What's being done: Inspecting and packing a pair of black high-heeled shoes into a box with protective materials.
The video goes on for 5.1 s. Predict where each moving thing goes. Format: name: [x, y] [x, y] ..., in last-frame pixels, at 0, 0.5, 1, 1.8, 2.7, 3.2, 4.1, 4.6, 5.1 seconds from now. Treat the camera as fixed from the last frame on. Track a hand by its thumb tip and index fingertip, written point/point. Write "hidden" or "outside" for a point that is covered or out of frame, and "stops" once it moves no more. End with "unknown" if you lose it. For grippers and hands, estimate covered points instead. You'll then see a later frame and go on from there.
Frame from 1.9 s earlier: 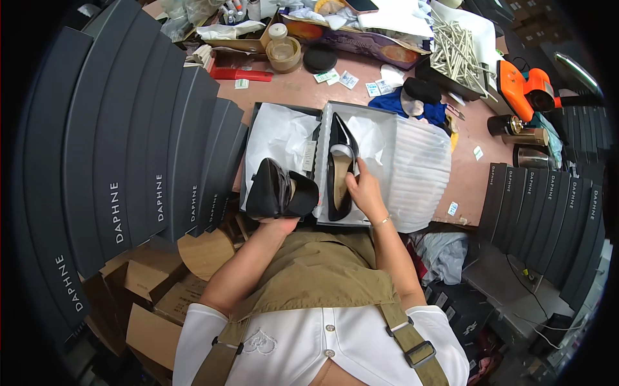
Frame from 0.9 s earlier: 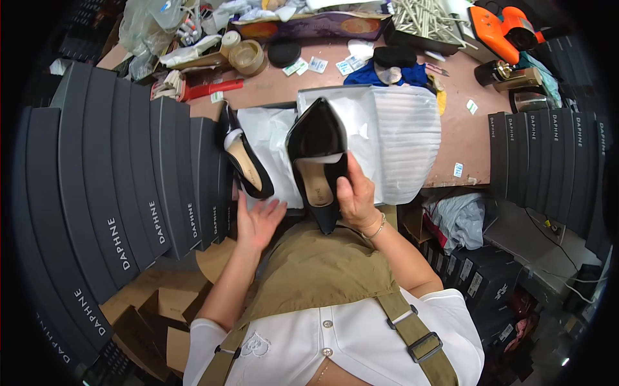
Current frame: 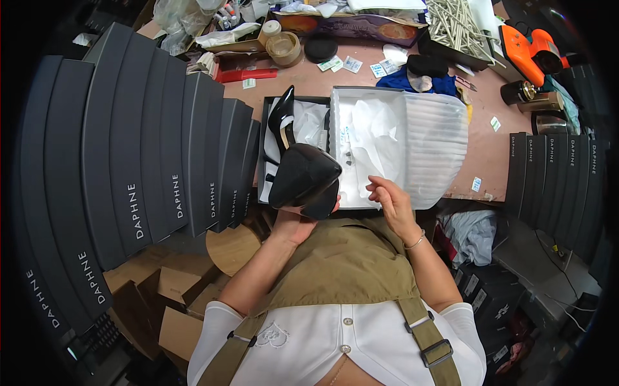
black high-heeled shoe: [280, 121] [280, 121] [280, 121] [280, 121] [280, 121] [280, 121] [280, 121] [333, 133] [402, 162]
black high-heeled shoe: [306, 179] [381, 163] [473, 198] [451, 222] [417, 235] [395, 175] [397, 149] [365, 152] [365, 152]
white dust bag: [372, 140] [372, 140] [384, 144] [390, 120] [408, 149] [388, 155] [396, 148] [368, 155] [368, 155]
left hand: [304, 181]/[324, 176] [350, 220]/[357, 216] [373, 138]/[372, 139] [353, 138]/[361, 125] [353, 190]/[381, 158] [360, 239]/[387, 230] [345, 182]/[329, 145] [309, 156]/[309, 138] [305, 90]/[309, 88]
right hand: [379, 187]/[371, 177] [368, 227]/[383, 193] [472, 232]/[440, 206] [466, 226]/[435, 210] [428, 235]/[407, 225] [377, 176]/[383, 152] [387, 165]/[396, 144] [329, 196]/[347, 150] [428, 203]/[402, 180]

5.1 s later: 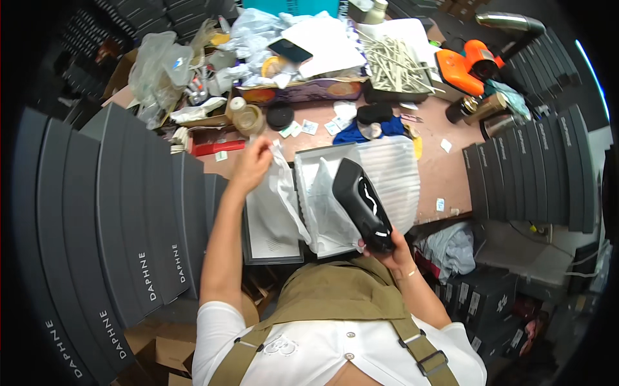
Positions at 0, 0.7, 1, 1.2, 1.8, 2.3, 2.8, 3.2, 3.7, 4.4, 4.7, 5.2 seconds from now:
black high-heeled shoe: [363, 206] [365, 273] [326, 245] [319, 250] [326, 214] [286, 217] [355, 228] [387, 182] [391, 182] [391, 182] [391, 182] [419, 181]
white dust bag: [282, 198] [315, 196] [295, 213] [279, 197] [323, 206] [286, 216] [355, 228] [388, 182] [391, 182] [391, 182] [391, 182] [419, 181]
white ribbed foam sheet: [395, 179] [395, 179] [395, 179] [395, 179] [395, 179] [395, 179] [395, 179] [395, 179] [310, 202] [314, 195] [336, 196] [350, 196]
left hand: [270, 160]/[273, 157] [303, 227]/[301, 225] [264, 247]/[269, 242] [249, 239]/[253, 223] [334, 283]/[357, 275] [266, 243]/[268, 222] [322, 213]/[303, 184] [306, 241]/[311, 247] [332, 263]/[333, 253] [309, 236]/[319, 226] [332, 227]/[326, 203] [346, 194]/[341, 178]
right hand: [393, 233]/[367, 220] [408, 290]/[381, 261] [336, 254]/[326, 233] [342, 273]/[325, 244] [319, 236]/[316, 219] [292, 266]/[284, 249] [368, 223]/[350, 207] [385, 201]/[395, 168] [333, 220]/[338, 206] [324, 224]/[325, 208] [373, 205]/[384, 181] [420, 220]/[420, 194]

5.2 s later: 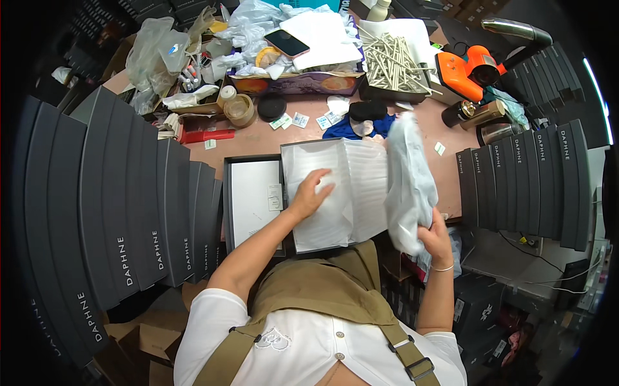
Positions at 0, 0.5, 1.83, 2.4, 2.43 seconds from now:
black high-heeled shoe: [410, 185] [332, 185] hidden hidden hidden
white dust bag: [410, 185] [332, 185] hidden [314, 185] [314, 185]
white ribbed foam sheet: [339, 193] [375, 176] [319, 188] hidden hidden
dark gray shoebox lid: [254, 203] [254, 203] [253, 203] [367, 207] [367, 206]
left hand: [334, 191]/[331, 174] [283, 202]/[278, 190] [287, 226]/[278, 225] [336, 244]/[338, 229] [337, 242]/[334, 223]
right hand: [407, 225]/[410, 198] [346, 196]/[337, 190] [318, 214]/[319, 188] [388, 200]/[389, 183] [389, 201]/[388, 188]

